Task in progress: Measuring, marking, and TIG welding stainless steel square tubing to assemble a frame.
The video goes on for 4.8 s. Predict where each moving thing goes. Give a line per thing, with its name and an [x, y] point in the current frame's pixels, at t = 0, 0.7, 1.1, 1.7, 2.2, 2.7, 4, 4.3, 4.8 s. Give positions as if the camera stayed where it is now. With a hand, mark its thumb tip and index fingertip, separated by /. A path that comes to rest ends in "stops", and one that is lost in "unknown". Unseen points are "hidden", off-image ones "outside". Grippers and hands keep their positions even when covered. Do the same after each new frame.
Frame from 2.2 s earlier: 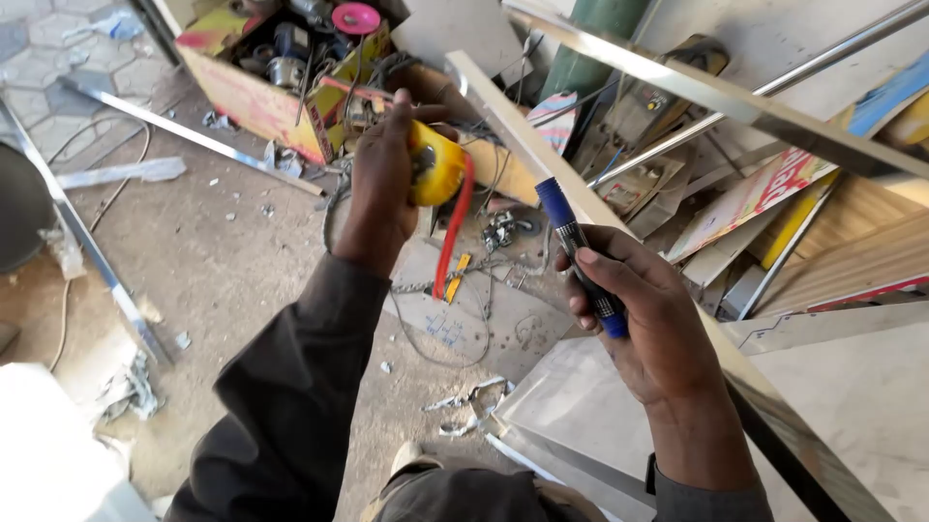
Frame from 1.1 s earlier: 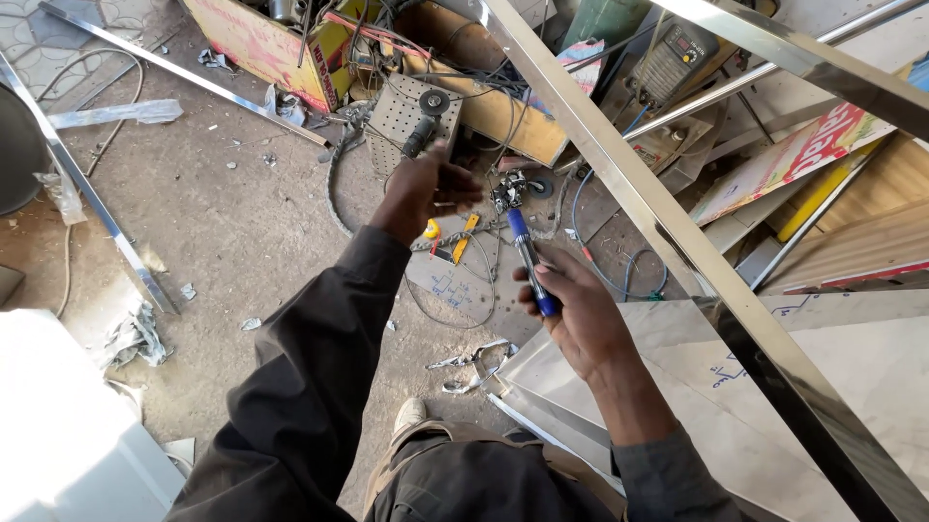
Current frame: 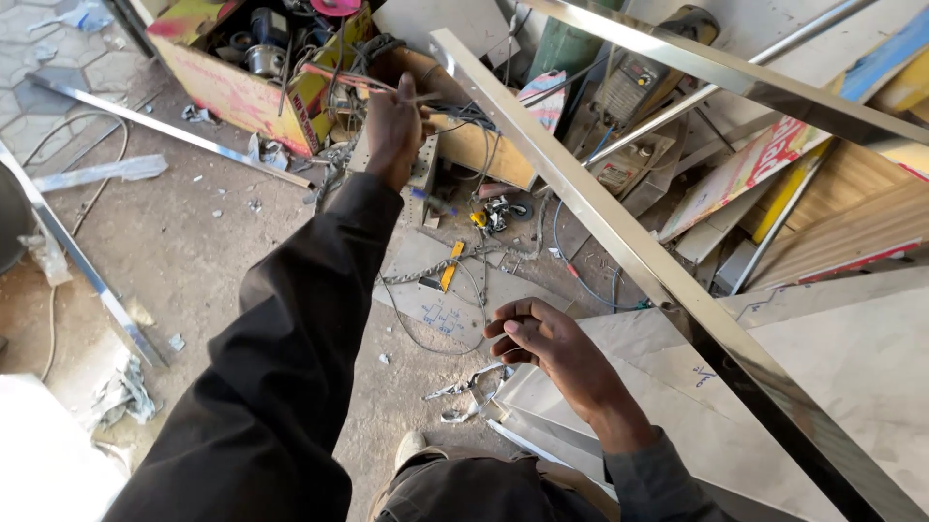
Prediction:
thin welding filler rod: [424, 101] [729, 374] [718, 391] [830, 409] [819, 389] [857, 414] outside outside outside
stainless steel frame with square tube legs: [740, 370] outside outside outside outside outside outside outside outside
left hand: [408, 76]/[425, 99] [756, 438]/[739, 395] [783, 443]/[742, 386] outside/[773, 435] [818, 508]/[757, 423] outside/[796, 429] outside outside outside

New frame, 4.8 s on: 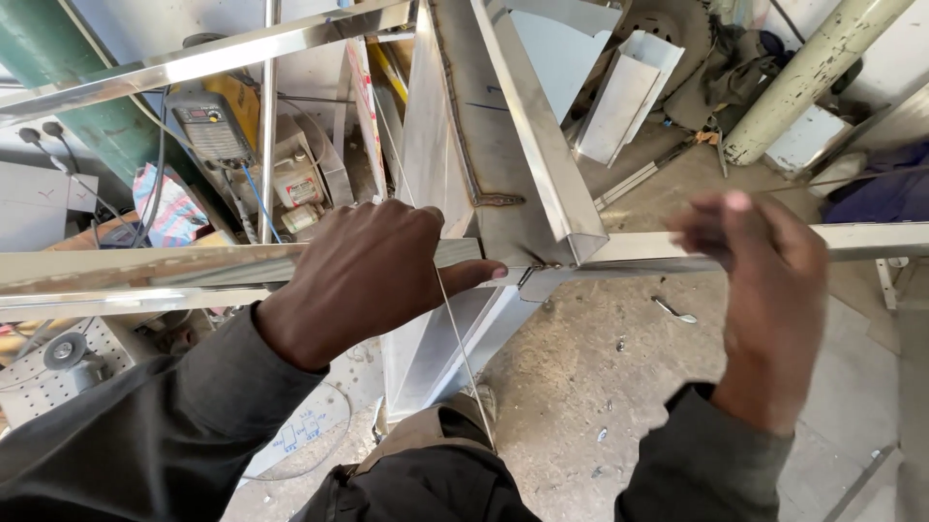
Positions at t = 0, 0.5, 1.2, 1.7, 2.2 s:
thin welding filler rod: [440, 283] [427, 286] [438, 212] [482, 171] hidden
stainless steel frame with square tube legs: [501, 225] [489, 227] [499, 202] [511, 211] [506, 213]
left hand: [500, 273]/[402, 274] [486, 267]/[386, 269] [462, 113]/[422, 169] [440, 112]/[488, 108] [447, 90]/[482, 88]
right hand: [726, 198]/[691, 204] [554, 155]/[565, 202] [561, 138]/[574, 199] [568, 139]/[587, 214] [581, 160]/[579, 208]

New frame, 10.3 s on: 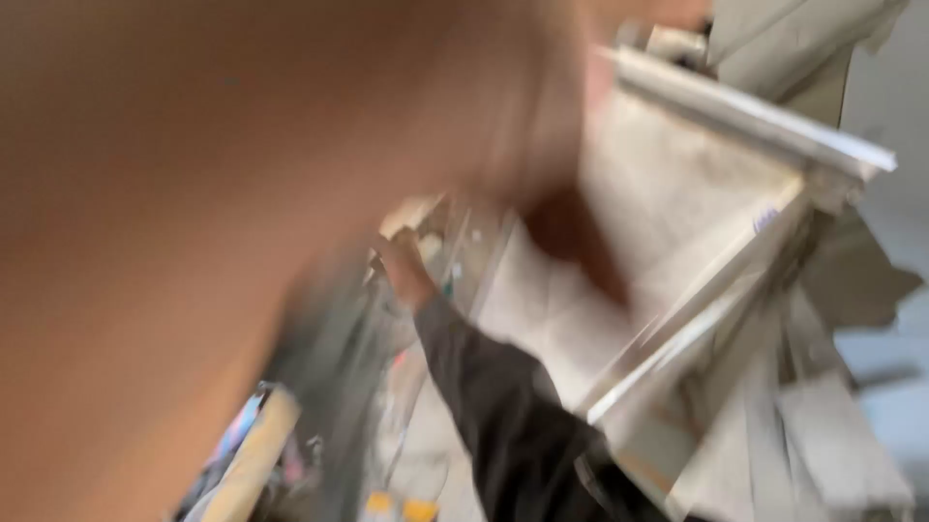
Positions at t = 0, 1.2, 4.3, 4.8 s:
stainless steel frame with square tube legs: [711, 218] [711, 218] outside outside
TIG welding torch with pink nozzle: hidden [805, 311] outside outside
right hand: [392, 218]/[408, 218] [478, 323]/[473, 315] outside outside

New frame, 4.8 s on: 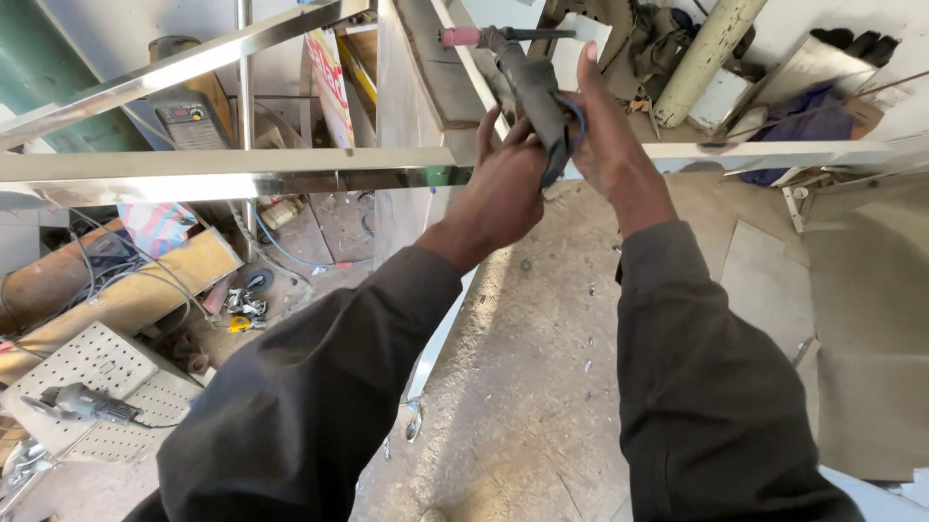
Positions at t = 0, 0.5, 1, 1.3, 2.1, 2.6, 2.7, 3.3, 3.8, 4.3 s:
stainless steel frame with square tube legs: [457, 123] [457, 123] [526, 141] [527, 143] [548, 140] [550, 138] [548, 139] [555, 136] [550, 133] [545, 136]
TIG welding torch with pink nozzle: [534, 94] [570, 104] [601, 123] [604, 126] [747, 149] [755, 186] [730, 200] [720, 179] [709, 176] [709, 178]
left hand: [514, 193]/[553, 173] [515, 167]/[491, 138] [493, 180]/[498, 120] [491, 177]/[512, 137] [509, 177]/[525, 102] [518, 172]/[524, 110] [520, 170]/[521, 116] [449, 171]/[452, 137] [443, 182]/[455, 145] [505, 161]/[494, 165]
right hand: [592, 56]/[518, 95] [565, 84]/[566, 100] [602, 96]/[600, 120] [610, 99]/[599, 100] [760, 153]/[729, 129] [776, 177]/[741, 165] [732, 187]/[717, 183] [730, 167]/[718, 159] [717, 161]/[711, 151] [715, 162]/[707, 159]

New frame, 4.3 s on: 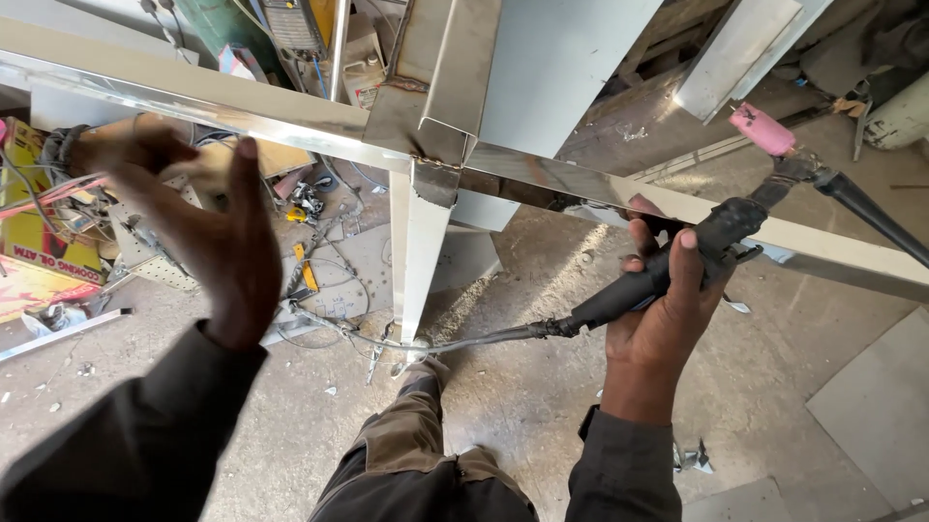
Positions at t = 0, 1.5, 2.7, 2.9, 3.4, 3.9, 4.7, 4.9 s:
TIG welding torch with pink nozzle: [682, 258] [682, 256] [702, 291] [717, 296] [695, 317] [653, 310] [588, 322] [561, 329]
left hand: [245, 135]/[177, 138] [382, 119]/[352, 128] [375, 122]/[349, 136] [369, 132]/[356, 130] [369, 132]/[355, 127] [366, 132]/[353, 128] [366, 135]/[353, 131] [367, 136]/[360, 133]
right hand: [686, 238]/[707, 225] [686, 233]/[705, 214] [715, 268]/[707, 271] [699, 310]/[737, 271] [708, 330]/[761, 259] [660, 324]/[706, 251] [592, 339]/[678, 242] [556, 346]/[654, 246]

